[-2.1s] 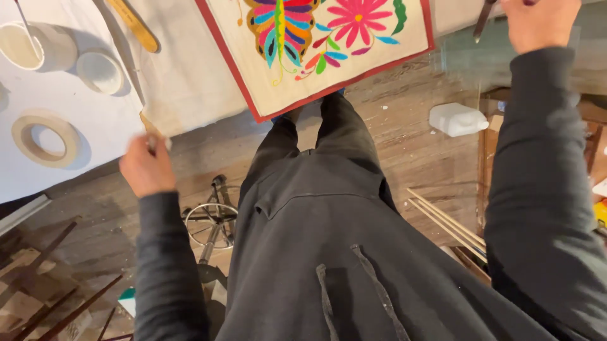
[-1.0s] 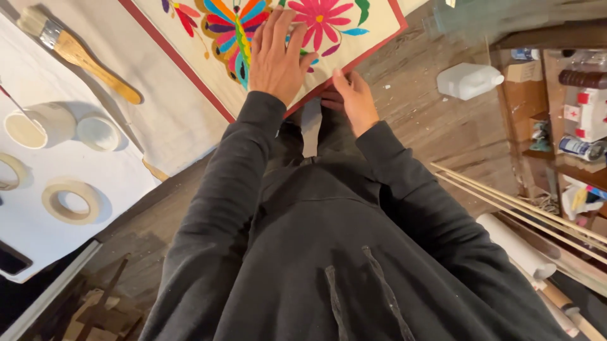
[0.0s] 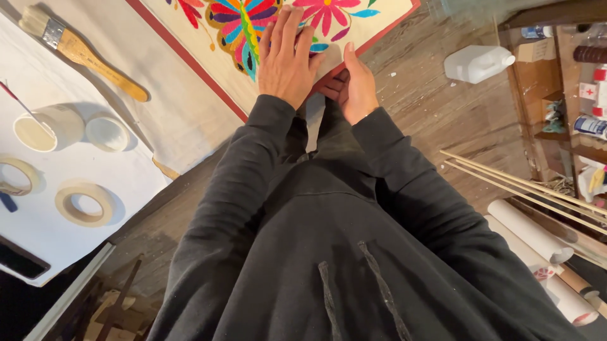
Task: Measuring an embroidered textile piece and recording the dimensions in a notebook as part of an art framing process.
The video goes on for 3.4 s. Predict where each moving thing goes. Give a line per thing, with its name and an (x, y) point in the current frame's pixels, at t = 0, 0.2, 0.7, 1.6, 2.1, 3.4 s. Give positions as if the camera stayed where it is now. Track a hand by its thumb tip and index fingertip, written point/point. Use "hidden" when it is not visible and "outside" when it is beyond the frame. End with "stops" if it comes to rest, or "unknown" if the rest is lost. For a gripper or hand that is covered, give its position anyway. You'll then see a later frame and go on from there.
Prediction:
butterfly embroidery on red mat: (270, 28) (272, 31) (278, 24) (276, 17) (281, 21) (266, 14)
left hand: (322, 50)/(310, 28) (323, 52)/(310, 28) (316, 61)/(307, 22) (309, 82)/(307, 17) (315, 89)/(311, 17) (161, 100)/(184, 95)
right hand: (353, 47)/(331, 56) (343, 55)/(334, 60) (318, 68)/(325, 54) (313, 68)/(321, 57) (340, 48)/(350, 43) outside

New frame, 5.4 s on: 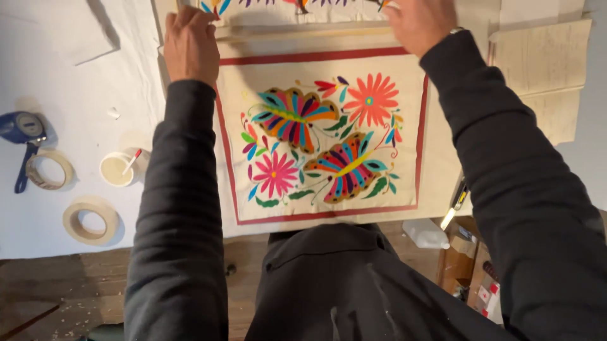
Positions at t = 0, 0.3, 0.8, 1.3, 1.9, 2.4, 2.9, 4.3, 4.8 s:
bird and flower embroidered cloth: (299, 9) (291, 23) (241, 26) (295, 28) (325, 105) (324, 101) (345, 101) (329, 159) (334, 201)
left hand: (208, 26)/(213, 21) (219, 16)/(218, 11) (310, 14)/outside (195, 34)/(200, 29) (257, 204)/(263, 201) (253, 217)/(256, 211) (229, 218)/(227, 206) outside outside
right hand: (387, 11)/(393, 3) (362, 11)/(364, 6) unknown

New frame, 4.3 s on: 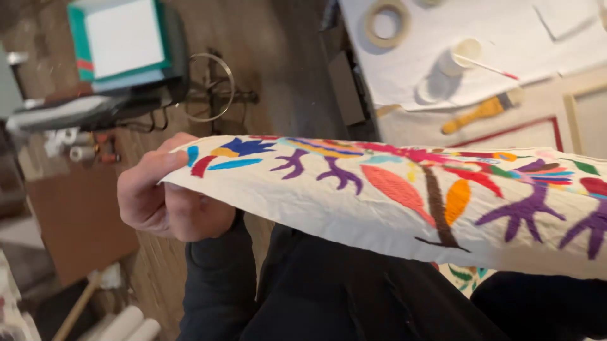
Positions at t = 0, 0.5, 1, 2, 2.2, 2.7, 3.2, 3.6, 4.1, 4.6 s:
bird and flower embroidered cloth: (408, 189) (373, 208) (376, 180) (177, 19) (208, 36) outside stops
wide wooden-handled brush: (484, 111) (484, 111) (484, 111) (484, 111) (484, 111) (484, 111) (484, 111) (484, 111) (484, 111) outside
left hand: (182, 176)/(177, 163) (181, 290)/(176, 271) (141, 250)/(143, 226) outside (106, 73)/(107, 69) (141, 113)/(139, 116) (203, 62)/(204, 64) (315, 5)/outside outside outside

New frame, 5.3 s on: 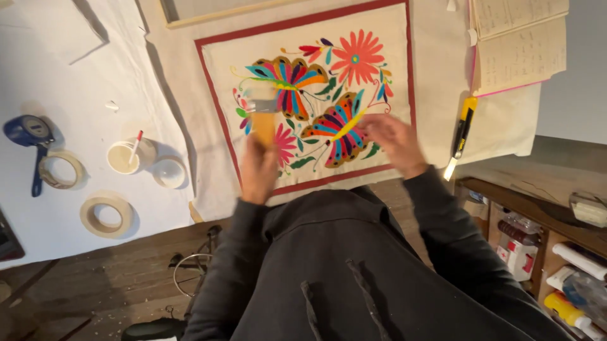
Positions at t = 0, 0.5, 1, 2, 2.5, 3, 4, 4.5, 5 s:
butterfly embroidery on red mat: (313, 98) (313, 98) (315, 113) (318, 96) (319, 113) (321, 114) (325, 96) stops
wide wooden-handled brush: (264, 123) (460, 90) (476, 98) stops
pink-covered notebook: (520, 40) (520, 40) (520, 40) (520, 40) (520, 40) (520, 40) (515, 35) (538, 21) outside
left hand: (271, 151)/(266, 140) (277, 154)/(267, 137) (241, 170)/(220, 158) (217, 142)/(211, 130) (229, 153)/(223, 145) (237, 153)/(230, 145) (259, 175)/(251, 168) (259, 172)/(251, 166) (260, 170)/(252, 162)
right hand: (364, 125)/(362, 117) (454, 98)/(464, 95) (413, 120)/(426, 104) (417, 96)/(424, 92) (416, 109)/(419, 111) (415, 110)/(417, 108) (552, 21)/(577, 18) unknown

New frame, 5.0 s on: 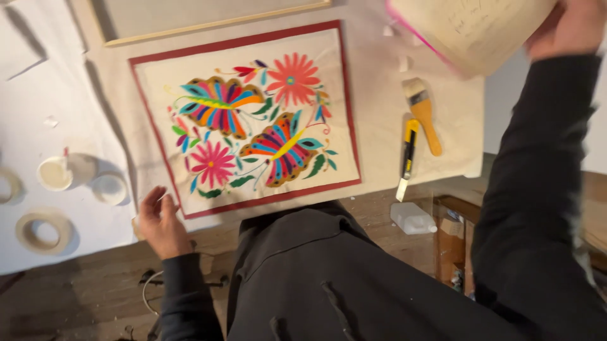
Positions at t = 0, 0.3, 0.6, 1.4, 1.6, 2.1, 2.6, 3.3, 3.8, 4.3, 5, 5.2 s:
pink-covered notebook: (474, 28) (397, 35) (286, 59) (143, 197) (160, 186) (114, 198) (84, 205) (90, 215) (86, 218) (56, 208) (28, 220) outside
white glue jar with red brush: (64, 171) (64, 171) (64, 171) outside outside stops
round white lid: (110, 188) (110, 188) (110, 188) (110, 188) (117, 185) (54, 145) outside stops
thick masking tape roll: (45, 232) (45, 232) (45, 232) (45, 232) (45, 232) (45, 232) (40, 233) outside outside stops
thin tape roll: (6, 187) (6, 187) (6, 187) (6, 187) (6, 187) (6, 187) (6, 187) (6, 187) outside outside stops
left hand: (168, 198)/(161, 190) (176, 202)/(171, 191) (110, 214)/(69, 211) (9, 107)/outside (103, 208)/(83, 171) (69, 163)/(17, 135) (55, 231)/(10, 209) (49, 223)/(18, 210) (28, 143)/outside (46, 221)/(17, 191) (26, 217)/outside outside
right hand: (538, 2)/outside (427, 79)/(412, 65) (363, 88)/(348, 69) (227, 227)/(224, 216) (219, 220)/(227, 205) (178, 227)/(191, 207) (151, 228)/(164, 205) (148, 235)/(160, 213) (145, 243)/(150, 223) (123, 228)/(138, 204) (137, 210)/(155, 200) (130, 209)/(144, 208)

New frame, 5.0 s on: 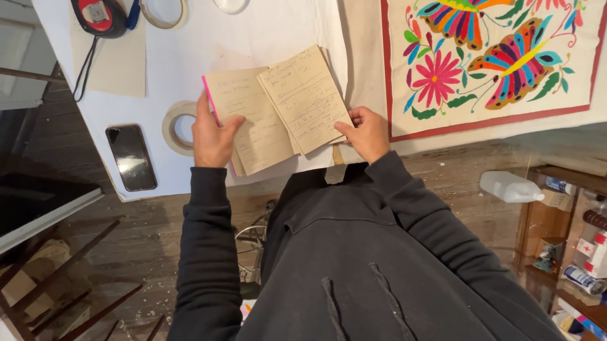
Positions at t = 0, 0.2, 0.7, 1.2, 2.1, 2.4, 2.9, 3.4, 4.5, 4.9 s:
pink-covered notebook: (261, 116) (210, 116) (263, 103) (281, 93) (274, 85) stops
blue tape measure: (135, 11) (135, 11) (135, 11) (135, 11) (135, 11) (135, 11) outside hidden (532, 147) (511, 151)
left hand: (241, 119)/(210, 89) (190, 127)/(160, 97) (215, 114)/(186, 81) (282, 121)/(274, 100) (371, 173)/(375, 164) (326, 164)/(334, 158) outside unknown
right hand: (336, 124)/(348, 116) (336, 120)/(347, 120) (334, 108)/(331, 99) (351, 112)/(358, 92) (399, 188)/(399, 176) (396, 175)/(375, 169) (374, 198)/(361, 186) (410, 179)/(399, 164) (519, 176)/(522, 125) (485, 177)/(500, 115)

